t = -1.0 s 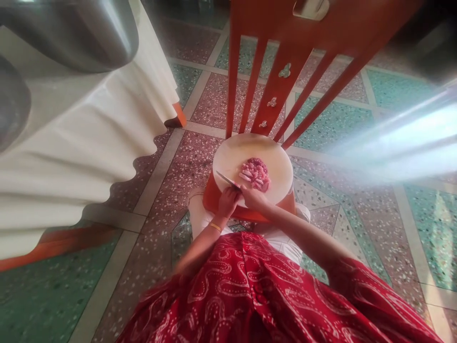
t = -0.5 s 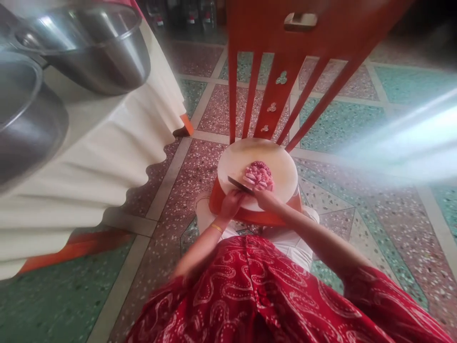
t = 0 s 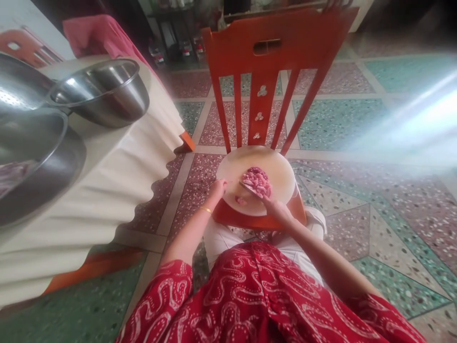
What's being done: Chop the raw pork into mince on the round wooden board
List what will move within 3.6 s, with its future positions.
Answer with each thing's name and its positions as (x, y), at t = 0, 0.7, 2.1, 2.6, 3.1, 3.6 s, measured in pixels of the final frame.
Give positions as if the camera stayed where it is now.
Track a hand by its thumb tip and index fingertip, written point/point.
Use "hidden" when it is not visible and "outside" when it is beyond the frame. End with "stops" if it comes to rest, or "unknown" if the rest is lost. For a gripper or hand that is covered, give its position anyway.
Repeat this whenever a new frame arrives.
kitchen knife: hidden (259, 191) hidden (250, 193) (248, 195) (243, 191)
left hand: (225, 184)/(228, 184) (226, 176)/(228, 176) (245, 178)/(245, 180) (242, 200)/(243, 199) (244, 200)/(248, 197) (246, 199)/(248, 196)

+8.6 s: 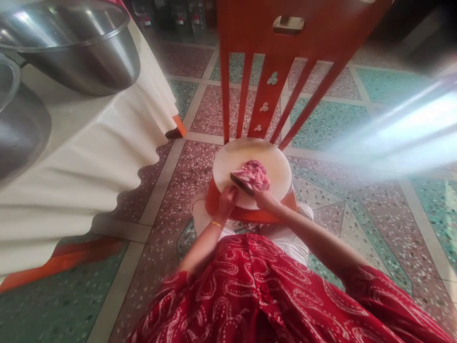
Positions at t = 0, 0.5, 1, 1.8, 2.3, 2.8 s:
kitchen knife: (243, 185) (226, 177) (260, 176) (263, 195) (258, 189) (254, 184)
small piece of raw pork: hidden hidden hidden (238, 171) (217, 175) hidden
right hand: (256, 198)/(248, 185) (241, 191)/(237, 185) (265, 194)/(265, 179) (279, 209)/(277, 210) unknown

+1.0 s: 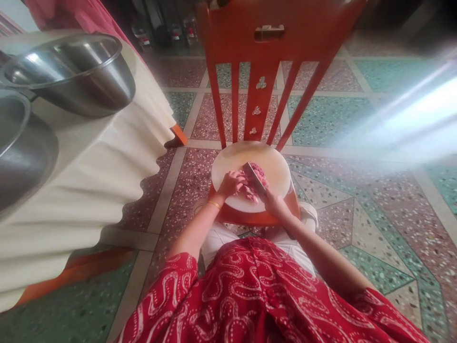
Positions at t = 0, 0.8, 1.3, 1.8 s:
kitchen knife: (256, 179) (260, 198) (255, 192) (251, 187)
small piece of raw pork: hidden (235, 176) (214, 181) hidden
left hand: (241, 182)/(244, 180) (236, 180)/(237, 177) (213, 184)/(212, 182) (245, 197)/(245, 195)
right hand: (262, 196)/(261, 182) (276, 211)/(276, 212) unknown

